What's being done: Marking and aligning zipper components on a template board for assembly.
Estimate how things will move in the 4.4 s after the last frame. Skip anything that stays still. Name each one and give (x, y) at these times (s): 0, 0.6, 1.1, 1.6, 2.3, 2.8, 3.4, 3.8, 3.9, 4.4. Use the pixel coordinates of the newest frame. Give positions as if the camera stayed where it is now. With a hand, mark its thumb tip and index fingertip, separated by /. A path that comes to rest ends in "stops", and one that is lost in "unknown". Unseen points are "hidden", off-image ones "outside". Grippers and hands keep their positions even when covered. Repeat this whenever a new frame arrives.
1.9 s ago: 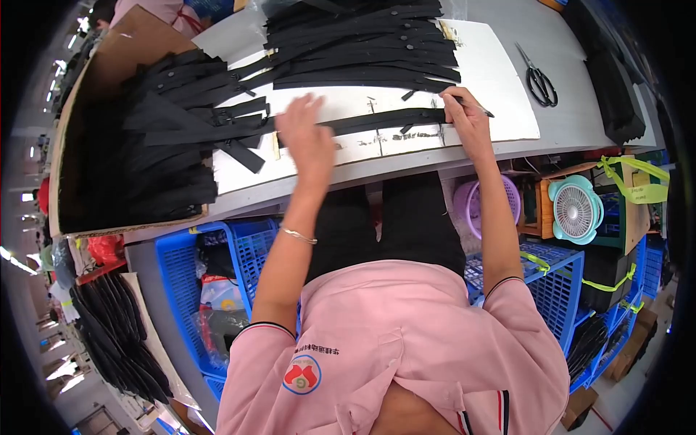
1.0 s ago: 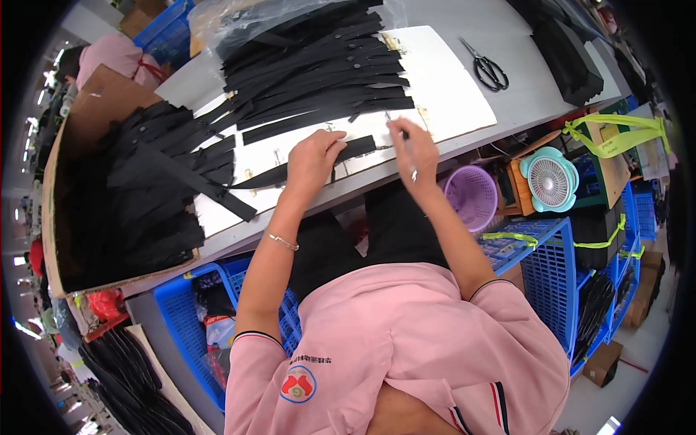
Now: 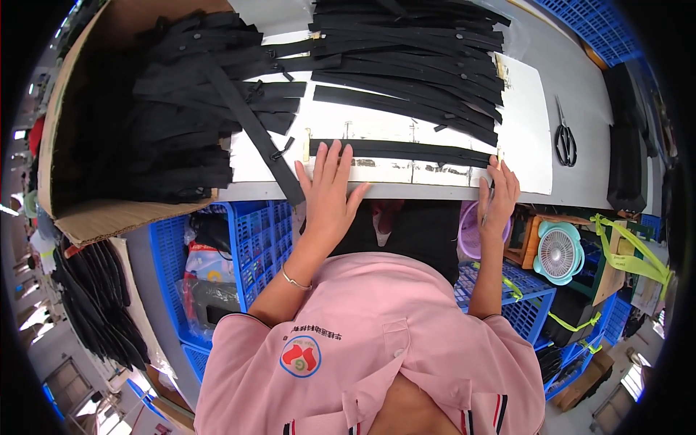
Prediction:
clear marking pen: (489, 194) (425, 151) (382, 139) (378, 143) (448, 143) (440, 145) (435, 148) (509, 151) (502, 153) (493, 152)
left hand: (365, 186)/(347, 149) (364, 190)/(349, 152) (367, 190)/(341, 148) (368, 190)/(340, 148) (363, 190)/(336, 148) (410, 196)/(399, 153) (408, 195)/(400, 152) (402, 194)/(396, 154) (406, 192)/(399, 153) (459, 166)/(459, 155)
right hand: (484, 179)/(490, 168) (388, 143)/(384, 137) (355, 140)/(356, 137) (354, 151)/(355, 151) (424, 140)/(422, 143) (420, 140)/(419, 141) (417, 151)/(417, 152) (484, 146)/(477, 147) (483, 146)/(477, 148) (472, 147)/(471, 147)

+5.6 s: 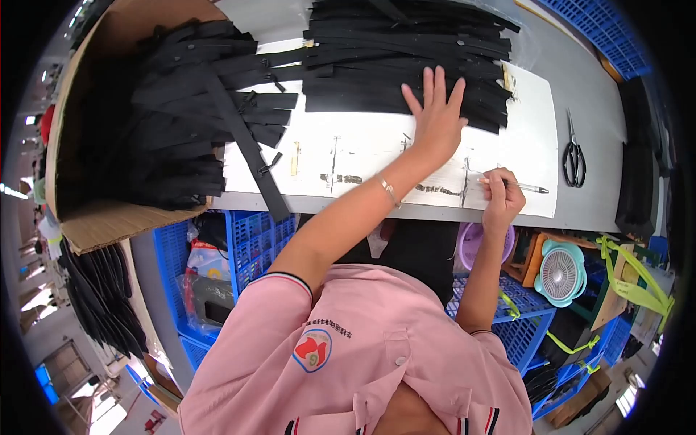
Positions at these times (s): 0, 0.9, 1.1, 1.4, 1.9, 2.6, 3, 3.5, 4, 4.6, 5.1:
clear marking pen: (515, 185) (515, 177) (514, 174) (517, 186) (460, 217) (489, 213) (430, 173) (377, 151) (371, 155) (422, 160) (441, 160)
black zipper: (405, 108) (407, 83) stops
black zipper: (241, 133) (241, 133) (248, 136) (321, 159) (397, 167) (394, 168) (390, 166) (387, 169) (392, 169) stops
left hand: (463, 121)/(464, 84) (251, 191)/(261, 172) (272, 171)/(271, 163) (345, 164)/(344, 159) (415, 167)/(415, 156) (344, 194)/(334, 162) (347, 193)/(336, 160) (351, 195)/(330, 159) (350, 194)/(330, 159) (348, 194)/(329, 160) (388, 206)/(379, 165)
right hand: (492, 174)/(486, 176) (494, 165)/(489, 164) (490, 162)/(485, 162) (503, 164)/(501, 153) (458, 196)/(472, 181) (488, 195)/(494, 180) (399, 163)/(398, 153) (350, 152)/(353, 150) (345, 159)/(349, 160) (387, 156)/(384, 161) (414, 154)/(414, 157)

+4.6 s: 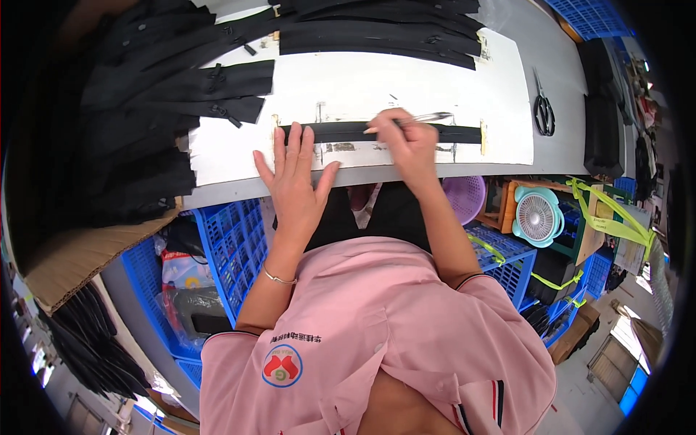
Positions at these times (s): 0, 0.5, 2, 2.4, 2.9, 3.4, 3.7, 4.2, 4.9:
clear marking pen: (413, 121) (427, 119) (478, 127) (467, 125) (466, 128) (506, 146) (501, 140) (499, 135) (452, 174)
black zipper: (378, 132) (383, 132) (383, 133) (380, 132) (379, 129) (381, 97) (386, 59) stops
black zipper: (198, 85) (198, 85) (198, 85) (198, 85) (198, 85) (198, 85) (198, 85) (189, 83) (413, 129)
left hand: (334, 166)/(310, 132) (380, 172)/(368, 130) (417, 161)/(419, 137) (439, 140)/(440, 131) (438, 138)/(439, 130) (421, 118)/(435, 98) (415, 80)/(420, 57) (227, 98)/(227, 86) (411, 130)/(413, 119)
right hand: (377, 119)/(373, 125) (400, 116)/(399, 119) (458, 120)/(453, 120) (452, 121)/(450, 124) (448, 127)/(448, 131) (485, 131)/(476, 131) (481, 126)/(473, 126) (476, 122)/(469, 122) (451, 152)/(460, 137)

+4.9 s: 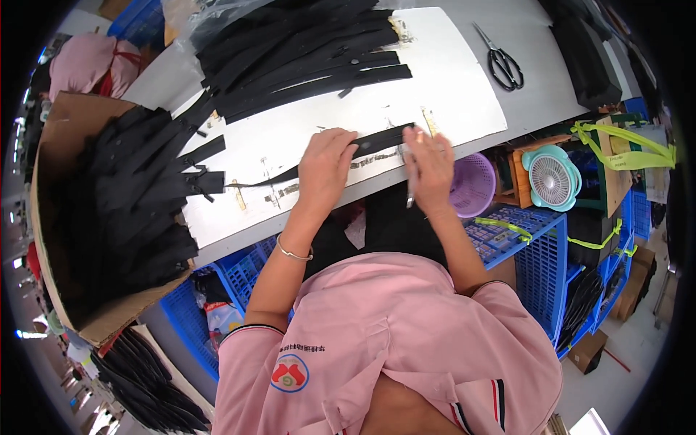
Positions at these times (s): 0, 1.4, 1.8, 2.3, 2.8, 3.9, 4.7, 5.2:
clear marking pen: (413, 174) (316, 147) (302, 158) (303, 163) (362, 135) (364, 143) (431, 114) (416, 122)
black zipper: (324, 158) (312, 169) hidden hidden hidden (325, 163) stops
left hand: (354, 149)/(354, 137) (308, 202)/(270, 178) unknown
right hand: (407, 152)/(407, 135) (288, 159)/(289, 158) (282, 169)/(285, 165) (285, 179)/(288, 177) (330, 144)/(329, 148) (340, 151)/(346, 155) (407, 115)/(401, 120) (394, 121)/(397, 125)

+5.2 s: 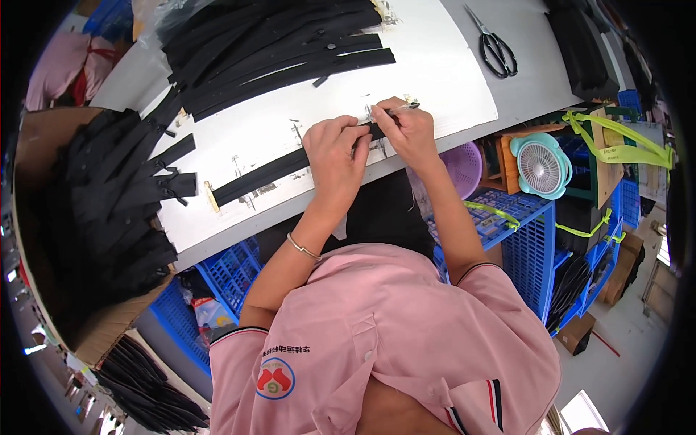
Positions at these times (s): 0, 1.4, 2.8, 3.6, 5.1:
clear marking pen: (397, 110) (438, 104) (426, 163) (331, 143) (263, 161)
black zipper: (304, 158) (294, 87) stops
black zipper: (144, 172) (144, 172) (294, 156) stops
left hand: (367, 138)/(363, 132) (212, 148)/(209, 122) (298, 181)/(279, 152) (273, 198)/(242, 177) (274, 197)/(244, 177)
right hand: (373, 110)/(376, 113) (409, 98)/(401, 102) (415, 131)/(413, 115) (293, 146)/(290, 142) (247, 176)/(254, 175)

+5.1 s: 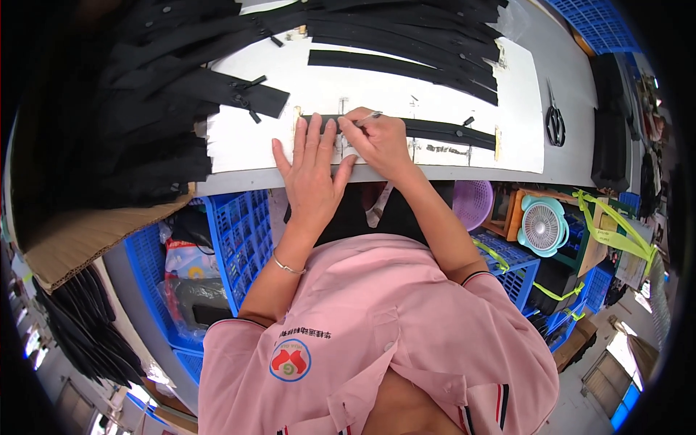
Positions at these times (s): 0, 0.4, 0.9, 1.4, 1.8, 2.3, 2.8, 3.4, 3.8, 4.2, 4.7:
clear marking pen: (363, 119) (442, 122) (439, 121) (438, 124) (430, 123) (476, 184) (479, 185) (491, 140) (488, 142) (488, 141) (506, 152)
left hand: (350, 157)/(331, 125) (346, 160)/(327, 125) (350, 160)/(332, 123) (400, 135)/(400, 130) (399, 135)/(399, 129) (405, 134)/(408, 128) (450, 141)/(452, 134) (452, 143)/(454, 138) (453, 143)/(454, 138) (452, 144)/(453, 138) (448, 158)/(456, 136)
right hand: (342, 124)/(343, 127) (414, 117)/(407, 121) (417, 112)/(416, 117) (415, 117)/(413, 122) (412, 123)/(411, 128) (470, 152)/(483, 141) (470, 150)/(482, 141) (470, 129)/(469, 129) (470, 129)/(469, 129) (468, 134)/(466, 142) (482, 140)/(476, 142)

